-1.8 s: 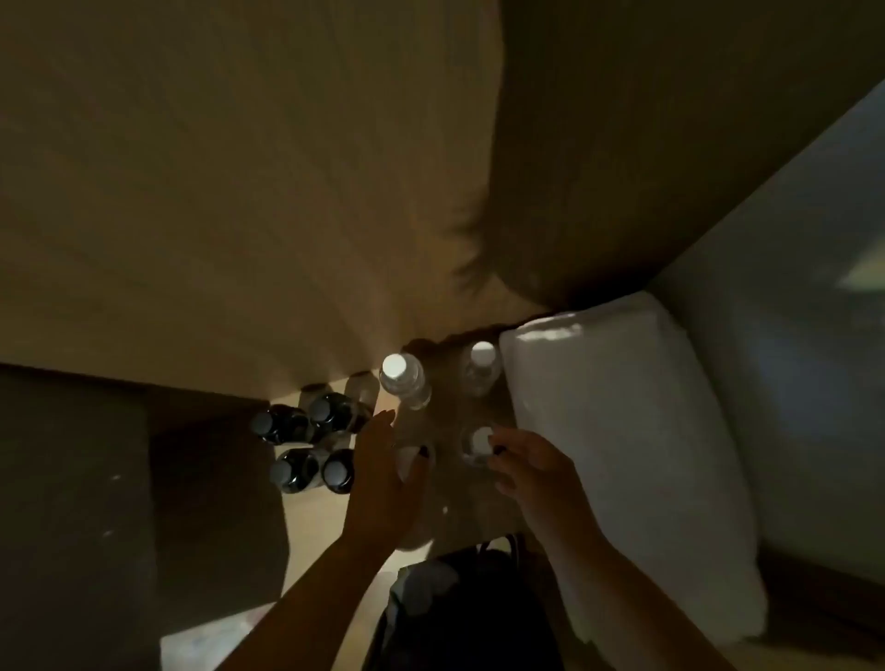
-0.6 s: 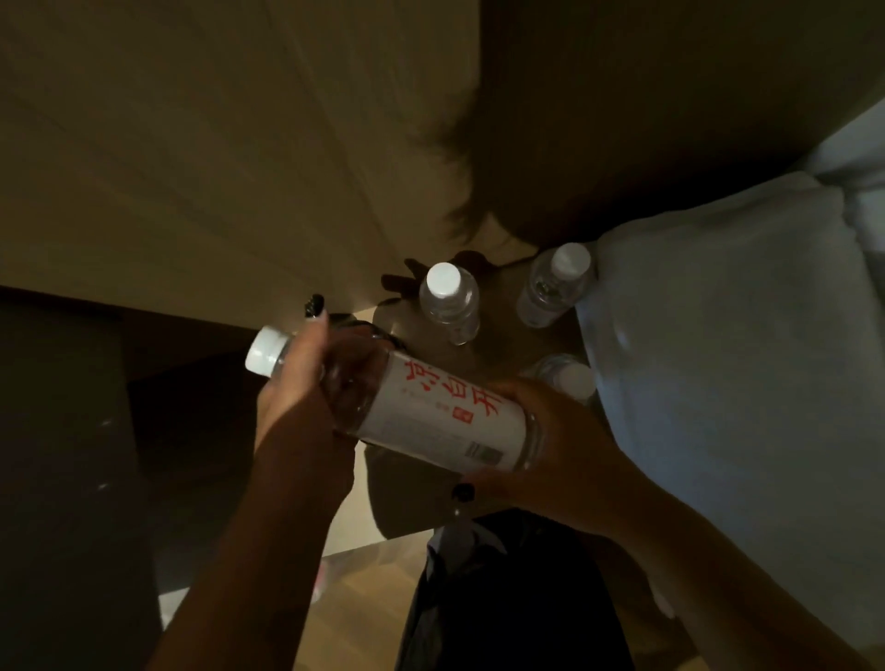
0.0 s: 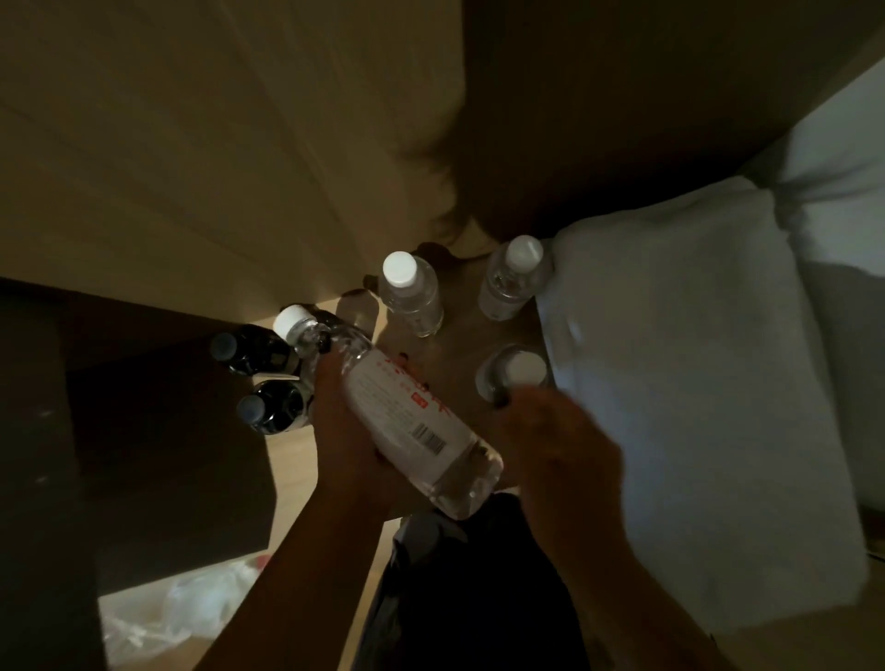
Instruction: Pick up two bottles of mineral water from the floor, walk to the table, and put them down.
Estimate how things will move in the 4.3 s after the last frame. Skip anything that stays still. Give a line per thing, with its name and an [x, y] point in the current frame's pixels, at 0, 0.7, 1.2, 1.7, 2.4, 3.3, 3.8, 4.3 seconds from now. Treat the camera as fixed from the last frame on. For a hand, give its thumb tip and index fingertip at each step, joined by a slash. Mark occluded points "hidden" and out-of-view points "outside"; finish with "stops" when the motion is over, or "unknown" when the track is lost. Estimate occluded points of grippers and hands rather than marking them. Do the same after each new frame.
clear water bottle with white label: [397, 414] [396, 440] [371, 519] hidden hidden hidden hidden hidden
clear water bottle with white label: [509, 375] [520, 378] [597, 350] hidden hidden hidden hidden hidden
left hand: [342, 344]/[408, 351] [344, 358]/[394, 371] [274, 341]/[393, 379] unknown
right hand: [513, 397]/[503, 403] [537, 375]/[550, 343] [684, 293]/[754, 201] unknown

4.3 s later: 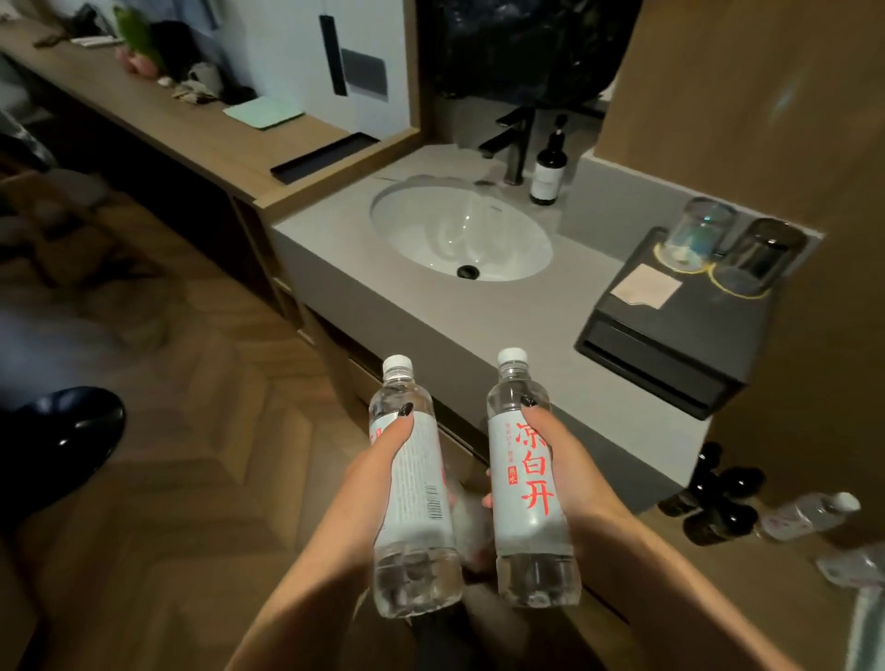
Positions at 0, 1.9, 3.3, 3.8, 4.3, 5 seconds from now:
clear water bottle with white label: [412, 491] [191, 177] [242, 44] [296, 63] [301, 72] [285, 63]
clear water bottle with white label: [528, 484] [211, 137] [277, 67] [315, 80] [322, 88] [309, 82]
left hand: [389, 412]/[403, 424] [215, 154]/[207, 158] [258, 49]/[262, 54] [296, 76]/[305, 77] [305, 85]/[305, 81] [291, 51]/[303, 42]
right hand: [514, 413]/[497, 451] [215, 108]/[214, 136] [286, 56]/[292, 67] [309, 84]/[327, 80] [312, 89]/[333, 90] [303, 61]/[326, 55]

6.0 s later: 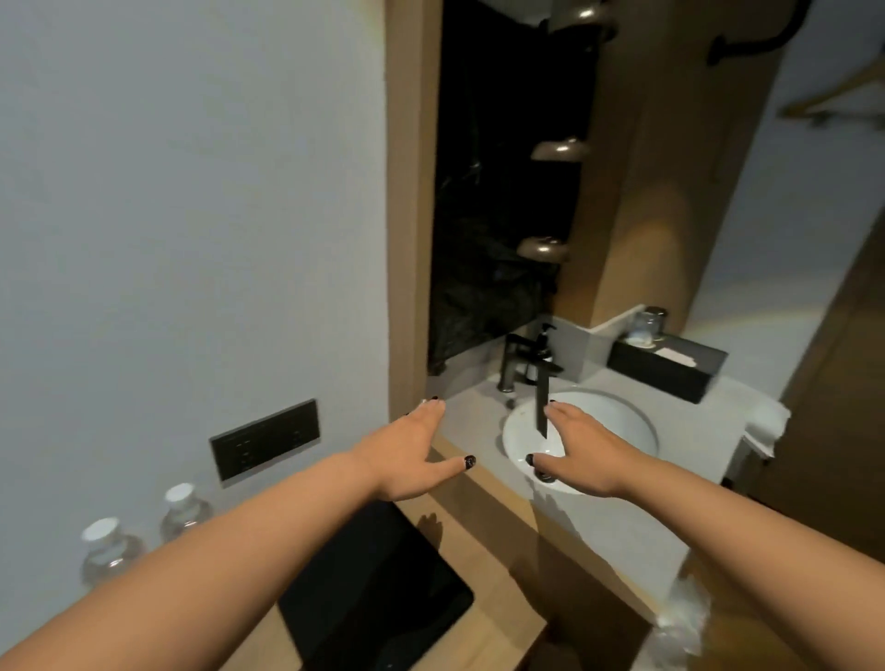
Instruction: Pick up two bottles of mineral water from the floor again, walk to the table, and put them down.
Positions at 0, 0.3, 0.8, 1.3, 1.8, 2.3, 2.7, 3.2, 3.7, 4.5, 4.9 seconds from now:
left hand: [472, 456]/[447, 392] [651, 490]/[606, 421] outside/[834, 447] outside outside outside [873, 382]/[849, 359] [780, 347]/[747, 346] [730, 340]/[710, 329] [676, 372]/[657, 364] [657, 383]/[650, 379]
right hand: [528, 452]/[546, 403] [691, 482]/[691, 407] outside outside outside outside outside [804, 359]/[790, 343] [755, 343]/[738, 331] [700, 370]/[685, 363] [686, 389]/[673, 381]

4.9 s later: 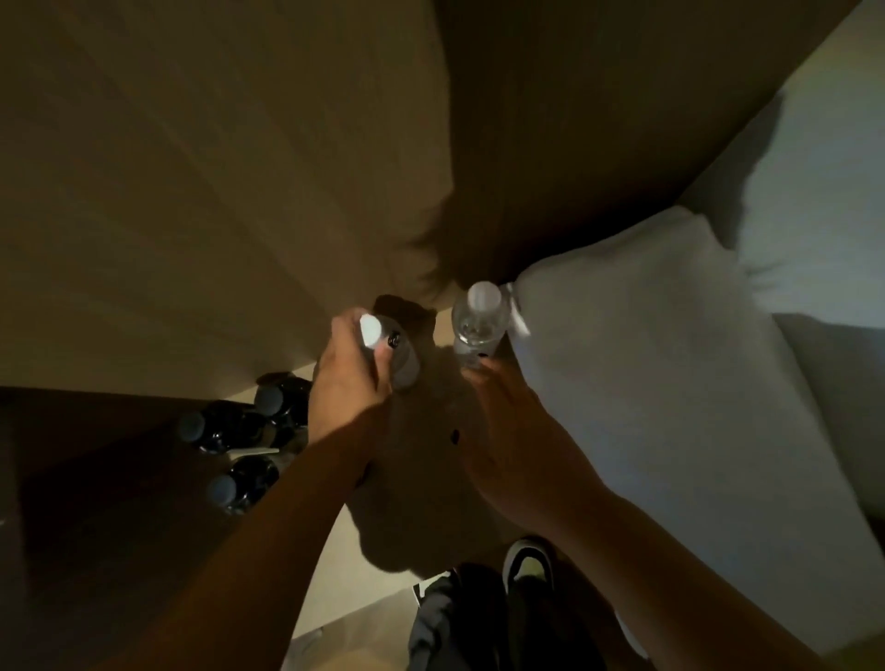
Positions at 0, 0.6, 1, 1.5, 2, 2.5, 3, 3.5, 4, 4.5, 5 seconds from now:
clear water bottle with white label: [391, 351] [381, 395] [472, 419] [599, 463] [591, 467] [541, 472] [514, 584] outside outside hidden hidden
clear water bottle with white label: [478, 324] [478, 324] [478, 324] [481, 317] [448, 377] [408, 482] [245, 666] outside hidden hidden hidden
left hand: [383, 339]/[368, 311] [316, 341]/[293, 327] [399, 361]/[386, 327] [506, 345]/[493, 335] [459, 397]/[454, 369] [393, 466]/[414, 450] outside/[290, 559] unknown
right hand: [453, 424]/[456, 354] [377, 467]/[411, 356] [446, 479]/[478, 410] [563, 524]/[585, 484] [558, 513]/[584, 469] [490, 517]/[507, 487] outside/[455, 649] unknown

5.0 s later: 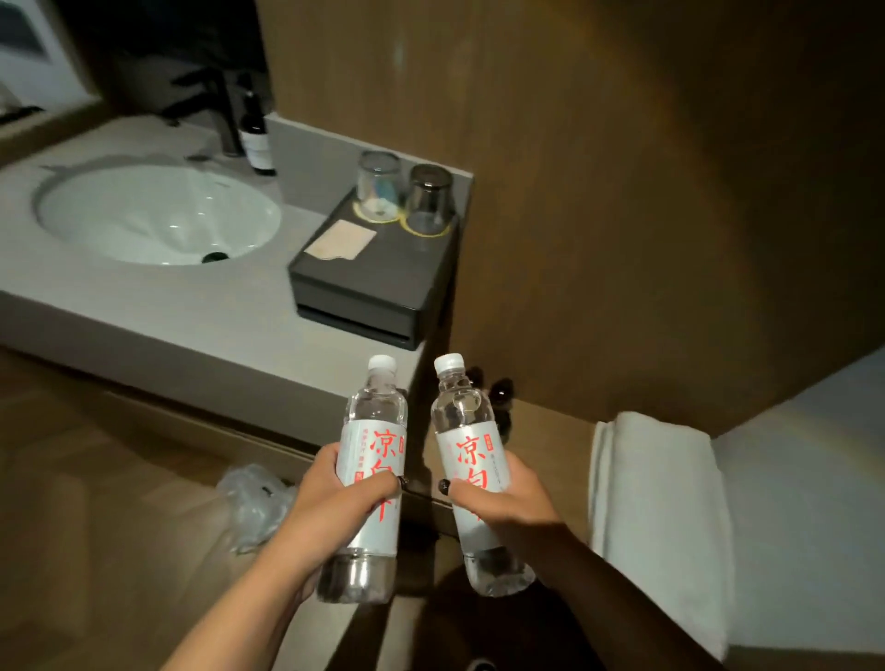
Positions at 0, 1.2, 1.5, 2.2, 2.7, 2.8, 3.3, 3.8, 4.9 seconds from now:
clear water bottle with white label: [477, 475] outside outside outside outside outside outside outside outside
clear water bottle with white label: [368, 481] outside outside outside outside outside outside outside outside
left hand: [398, 491]/[378, 454] outside outside outside outside outside outside outside outside
right hand: [443, 492]/[464, 470] outside outside outside outside outside outside outside outside

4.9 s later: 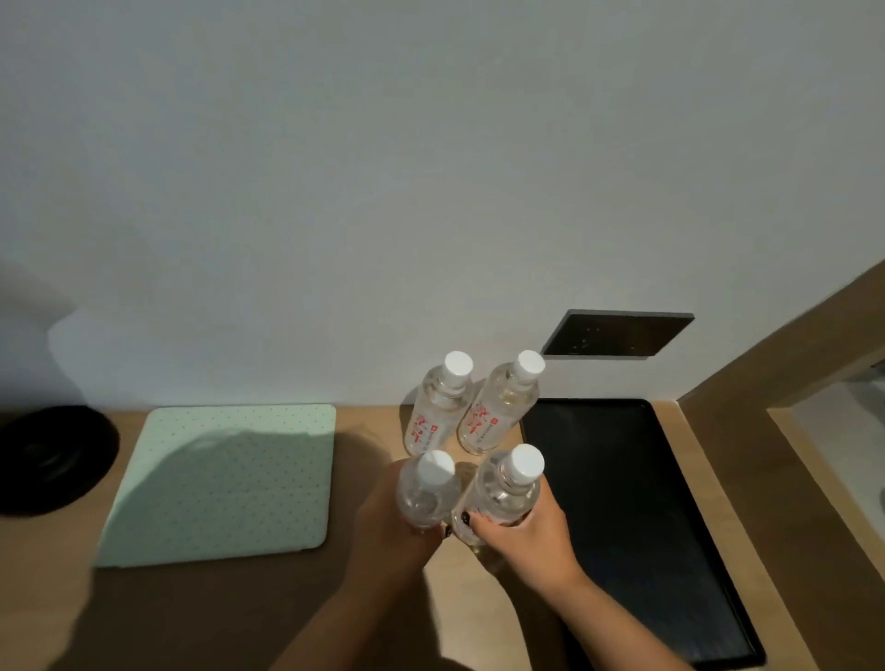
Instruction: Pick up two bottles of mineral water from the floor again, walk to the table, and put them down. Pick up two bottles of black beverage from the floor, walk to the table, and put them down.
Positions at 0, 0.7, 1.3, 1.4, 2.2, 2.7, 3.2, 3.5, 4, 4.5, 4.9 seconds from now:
clear water bottle with white label: [427, 491] [440, 514] [440, 514] [440, 514] hidden hidden hidden hidden hidden hidden hidden
left hand: [448, 520]/[432, 478] [539, 516]/[505, 413] outside/[878, 627] outside unknown
right hand: [467, 523]/[497, 469] [558, 547]/[589, 468] outside outside unknown

